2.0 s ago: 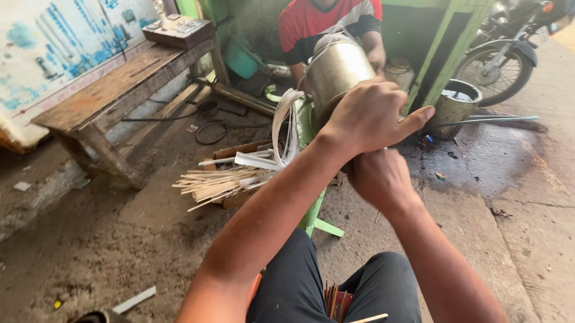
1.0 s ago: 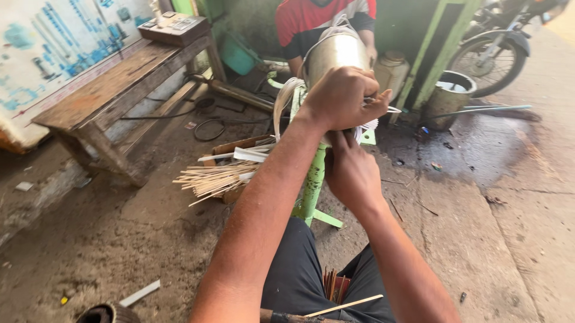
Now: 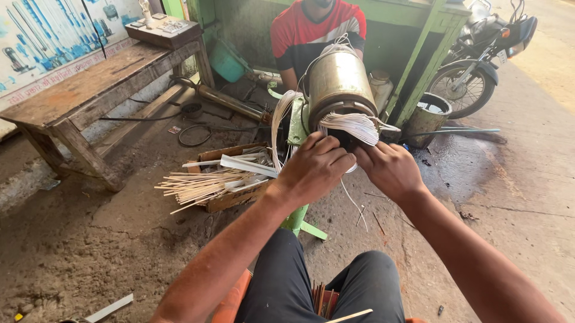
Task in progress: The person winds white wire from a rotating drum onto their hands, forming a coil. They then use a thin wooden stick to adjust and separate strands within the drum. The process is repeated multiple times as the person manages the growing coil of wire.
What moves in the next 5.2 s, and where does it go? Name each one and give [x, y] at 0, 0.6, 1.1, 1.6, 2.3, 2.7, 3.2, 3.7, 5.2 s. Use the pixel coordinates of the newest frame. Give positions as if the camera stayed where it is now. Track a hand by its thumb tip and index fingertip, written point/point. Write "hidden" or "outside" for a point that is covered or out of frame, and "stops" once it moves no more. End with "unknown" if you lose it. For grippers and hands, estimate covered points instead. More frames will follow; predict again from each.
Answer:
metal motor stator drum: [340, 85] [340, 85] [340, 85] [340, 85] [340, 85] [340, 85] [340, 85] [340, 85] [348, 99]
white wire winding bundle: [346, 144] [342, 151] [345, 148] [346, 143] [342, 137] [346, 138] [343, 139] [341, 137] [406, 96]
long loose white wire coil: [281, 126] [281, 126] [281, 126] [281, 126] [281, 126] [281, 126] [281, 126] [281, 126] [290, 193]
left hand: [342, 167]/[345, 163] [325, 132]/[311, 106] [331, 153]/[335, 137] [332, 187]/[337, 164] [322, 166]/[324, 160] [325, 172]/[335, 154] [322, 158]/[330, 154] [321, 156]/[331, 151] [351, 194]/[321, 160]
right hand: [366, 159]/[359, 149] [361, 158]/[355, 149] [352, 171]/[350, 152] [335, 181]/[344, 161] [336, 174]/[346, 173] [343, 174]/[347, 156] [344, 171]/[342, 151] [344, 169]/[341, 150] [423, 285]/[435, 272]

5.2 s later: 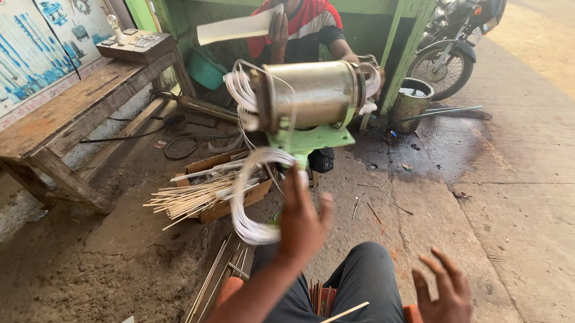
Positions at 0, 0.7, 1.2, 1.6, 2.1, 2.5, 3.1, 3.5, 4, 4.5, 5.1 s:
metal motor stator drum: [310, 94] [298, 82] [311, 83] stops
white wire winding bundle: [370, 85] [314, 135] [324, 133] [321, 130] [323, 131] [325, 124] [324, 133] stops
long loose white wire coil: [256, 197] [335, 195] stops
left hand: [327, 190]/[293, 159] [297, 167]/[304, 145] [309, 150]/[309, 142] [312, 156]/[311, 151] [311, 175]/[314, 141] [308, 159]/[303, 147] [325, 174]/[318, 149] [324, 166]/[316, 151] [317, 164]/[318, 151] [322, 164]/[318, 163] [306, 207]/[312, 198]
right hand: [412, 273]/[422, 259] [330, 169]/[322, 142] [332, 154]/[328, 145] [334, 159]/[331, 153] [331, 153]/[331, 142] [339, 155]/[337, 138] [347, 166]/[337, 148] [336, 166]/[332, 150] [328, 160]/[336, 151] [337, 160]/[334, 159] [338, 248]/[336, 241]

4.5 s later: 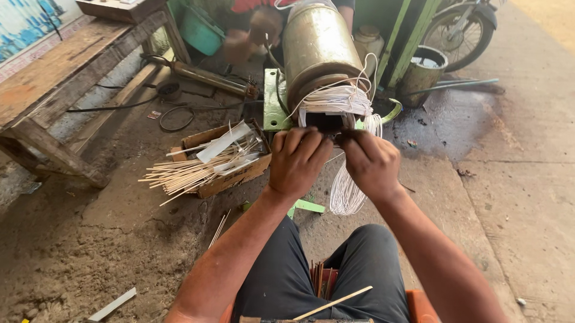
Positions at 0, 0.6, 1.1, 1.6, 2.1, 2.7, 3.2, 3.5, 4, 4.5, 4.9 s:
thin dark wooden stick: hidden hidden [327, 253] [346, 251] [360, 250] [379, 243] [372, 262] [358, 253] [358, 246] [364, 247] [377, 168]
thin brown wooden stick: hidden hidden hidden hidden [351, 253] [274, 235] [279, 259] [268, 250] [259, 243] [262, 247] [270, 195]
left hand: [330, 143]/[325, 142] [311, 190]/[319, 181] [301, 229]/[305, 228] [322, 251]/[318, 236] [326, 259]/[326, 251] [286, 228]/[283, 235] [339, 260]/[334, 253] [333, 249]/[328, 245] [336, 250]/[325, 240] [337, 244]/[327, 237] [353, 170]/[336, 134]
right hand: [347, 140]/[343, 139] [341, 227]/[339, 221] [333, 268]/[336, 263] [363, 241]/[361, 236] [394, 252]/[392, 245] [420, 257]/[426, 252] [393, 271]/[401, 260] [374, 264]/[384, 263] [373, 247]/[379, 250] [376, 252]/[382, 248] [395, 196]/[404, 201]

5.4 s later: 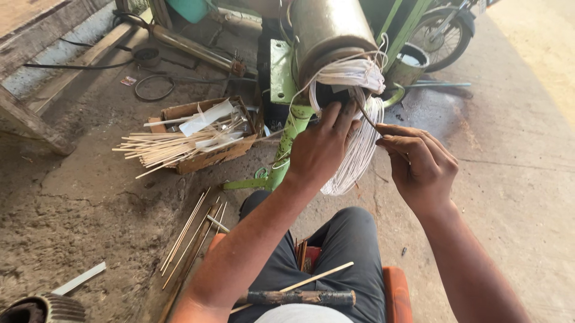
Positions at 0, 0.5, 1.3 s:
thin dark wooden stick: [369, 119] [365, 108] [363, 105]
left hand: [359, 126]/[352, 100] [366, 120]/[347, 88] [364, 120]/[345, 87]
right hand: [385, 140]/[389, 140] [388, 125]/[383, 129] [385, 122]/[381, 126]

